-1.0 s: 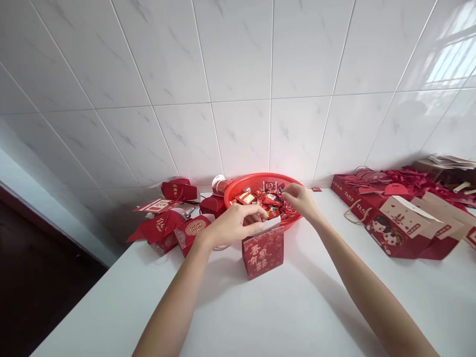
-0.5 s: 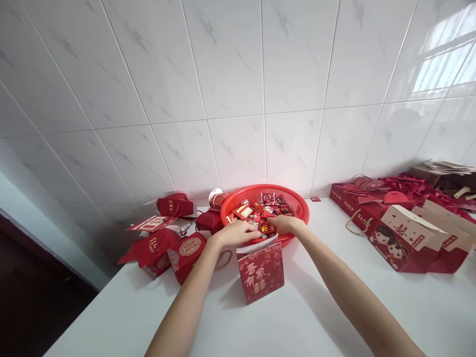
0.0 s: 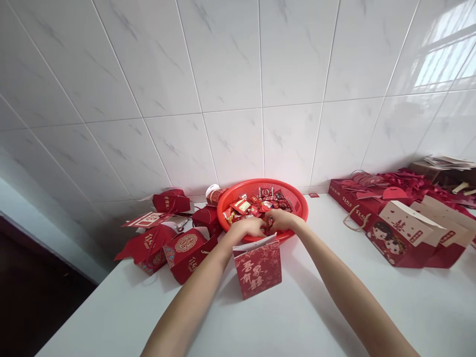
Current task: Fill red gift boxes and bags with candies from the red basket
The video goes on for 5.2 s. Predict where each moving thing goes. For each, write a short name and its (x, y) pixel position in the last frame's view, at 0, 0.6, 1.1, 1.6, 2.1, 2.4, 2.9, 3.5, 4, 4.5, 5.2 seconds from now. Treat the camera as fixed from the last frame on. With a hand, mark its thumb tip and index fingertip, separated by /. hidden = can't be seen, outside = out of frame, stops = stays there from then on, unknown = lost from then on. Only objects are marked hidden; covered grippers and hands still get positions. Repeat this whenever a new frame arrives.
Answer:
bunch of red snack packets: hidden hidden (264, 208) (268, 206) (262, 200) (262, 199) (261, 196) (263, 198) (266, 202) (268, 201) (289, 191)
left hand: (264, 240)/(267, 238) (263, 241)/(264, 240) (260, 217)/(263, 211) (262, 208)/(262, 204) (256, 198)/(262, 201) (263, 201)/(261, 201) (258, 195)/(253, 201) (261, 197)/(253, 203) (269, 206)/(260, 212) (261, 198)/(257, 200) (271, 237)/(277, 225)
right hand: (272, 234)/(265, 226) (275, 235)/(267, 232) (268, 211)/(269, 205) (271, 204)/(273, 199) (267, 212)/(268, 208) (266, 214)/(268, 211) (274, 200)/(274, 193) (276, 199)/(277, 195) (271, 199)/(269, 198) (268, 205)/(265, 201) (287, 185)/(291, 188)

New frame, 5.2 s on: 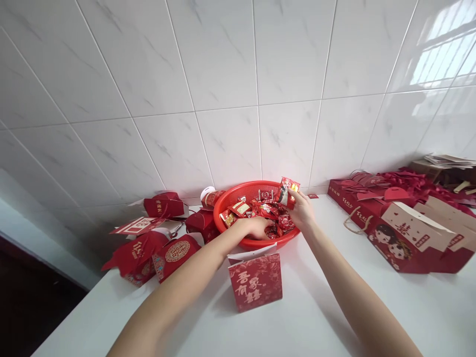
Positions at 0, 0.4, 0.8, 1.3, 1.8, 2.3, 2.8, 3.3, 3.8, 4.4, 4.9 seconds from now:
bunch of red snack packets: (288, 193) (290, 193) (290, 193) (281, 201) (280, 200) (291, 196) (291, 195) (290, 195) (291, 195) (279, 194) (282, 206)
left hand: (269, 242)/(276, 229) (291, 232)/(287, 222) (280, 216)/(272, 215) (258, 199)/(262, 197) (270, 199)/(268, 195) (272, 210)/(276, 215) (282, 229)/(284, 226) (280, 234)/(278, 235) (284, 209)/(274, 216) (255, 204)/(256, 193) (253, 228)/(243, 230)
right hand: (286, 188)/(290, 190) (288, 188)/(292, 191) (287, 188)/(290, 190) (278, 191)/(279, 193) (278, 193)/(278, 192) (286, 188)/(290, 189) (288, 187)/(292, 189) (287, 188)/(291, 189) (286, 187)/(289, 189) (278, 186)/(276, 186) (279, 201)/(276, 191)

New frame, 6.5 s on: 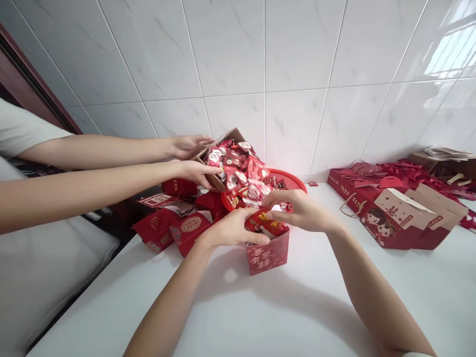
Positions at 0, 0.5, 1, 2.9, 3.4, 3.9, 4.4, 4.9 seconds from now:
red floral paper gift bag: (268, 248) (267, 248) (273, 244) hidden (397, 220) stops
red gift box with rope handles: (191, 232) (191, 232) (191, 232) (191, 232) (191, 232) (204, 249) (251, 249) (254, 249)
left hand: (270, 242)/(270, 214) (270, 242)/(274, 215) (262, 230)/(279, 207) (263, 212)/(266, 215) (232, 197)/(231, 197) (221, 223)/(209, 228) (261, 221)/(261, 222) (252, 238)/(269, 225)
right hand: (267, 215)/(262, 213) (277, 226)/(268, 223) (283, 224)/(283, 217) unknown

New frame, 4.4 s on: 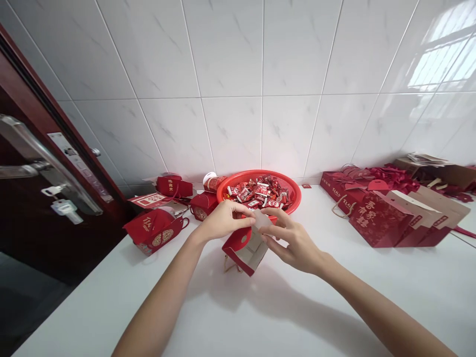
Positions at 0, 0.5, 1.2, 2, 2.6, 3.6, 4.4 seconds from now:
red gift box with rope handles: (246, 248) (249, 248) (274, 268) (273, 260) stops
left hand: (256, 221)/(256, 222) (247, 238)/(264, 225) (244, 257)/(261, 244) unknown
right hand: (267, 238)/(259, 238) (266, 245)/(255, 228) (293, 268)/(279, 238) (291, 252)/(287, 231) (275, 203)/(275, 205) (280, 176)/(283, 178) (274, 177)/(276, 181)

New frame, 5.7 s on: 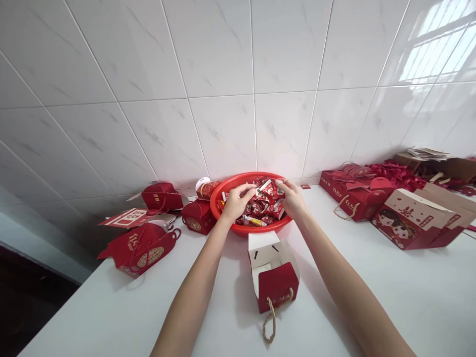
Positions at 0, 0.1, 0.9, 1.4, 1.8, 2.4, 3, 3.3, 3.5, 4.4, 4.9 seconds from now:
red gift box with rope handles: (274, 276) (274, 276) (274, 276) (274, 276) (274, 280) (273, 279) (270, 293) (270, 296) (268, 294) (270, 295) (288, 273)
handful of small wrapped candies: (279, 188) (278, 189) (274, 187) (264, 224) (263, 262) (263, 262) (263, 262) hidden hidden hidden hidden
left hand: (257, 189)/(257, 189) (258, 189)/(256, 187) (249, 194)/(245, 204) (259, 251)/(240, 262) (254, 268)/(249, 270) (252, 265)/(248, 268) (252, 275)/(253, 254) (259, 314)/(264, 286) (254, 285)/(261, 262) (265, 281)/(261, 261) (286, 259)/(269, 255)
right hand: (274, 180)/(276, 183) (274, 181)/(275, 183) (268, 190)/(269, 189) (261, 236)/(267, 237) (273, 258)/(266, 245) (280, 276)/(292, 260) (283, 272)/(271, 241) (289, 268)/(281, 247) (293, 274)/(282, 266) (271, 287)/(272, 265) (286, 280)/(289, 258)

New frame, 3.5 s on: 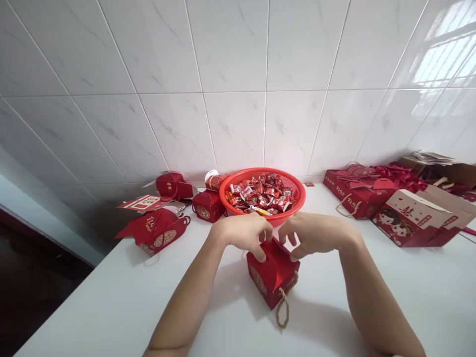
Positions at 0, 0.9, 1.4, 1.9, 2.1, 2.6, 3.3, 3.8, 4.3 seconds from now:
red gift box with rope handles: (274, 273) (275, 274) (291, 257) (300, 254) (312, 241) (328, 192) (321, 179) stops
left hand: (261, 265)/(267, 247) (270, 263)/(267, 246) (289, 246)/(274, 241) (292, 236)/(280, 242) (293, 235)/(283, 239) (288, 224)/(283, 227) stops
right hand: (296, 257)/(286, 251) (276, 267)/(277, 249) (289, 263)/(293, 245) (289, 257)/(291, 236) (306, 244)/(306, 226) (322, 196)/(339, 185) (308, 197)/(311, 190) (305, 198)/(308, 191) (303, 199)/(296, 199)

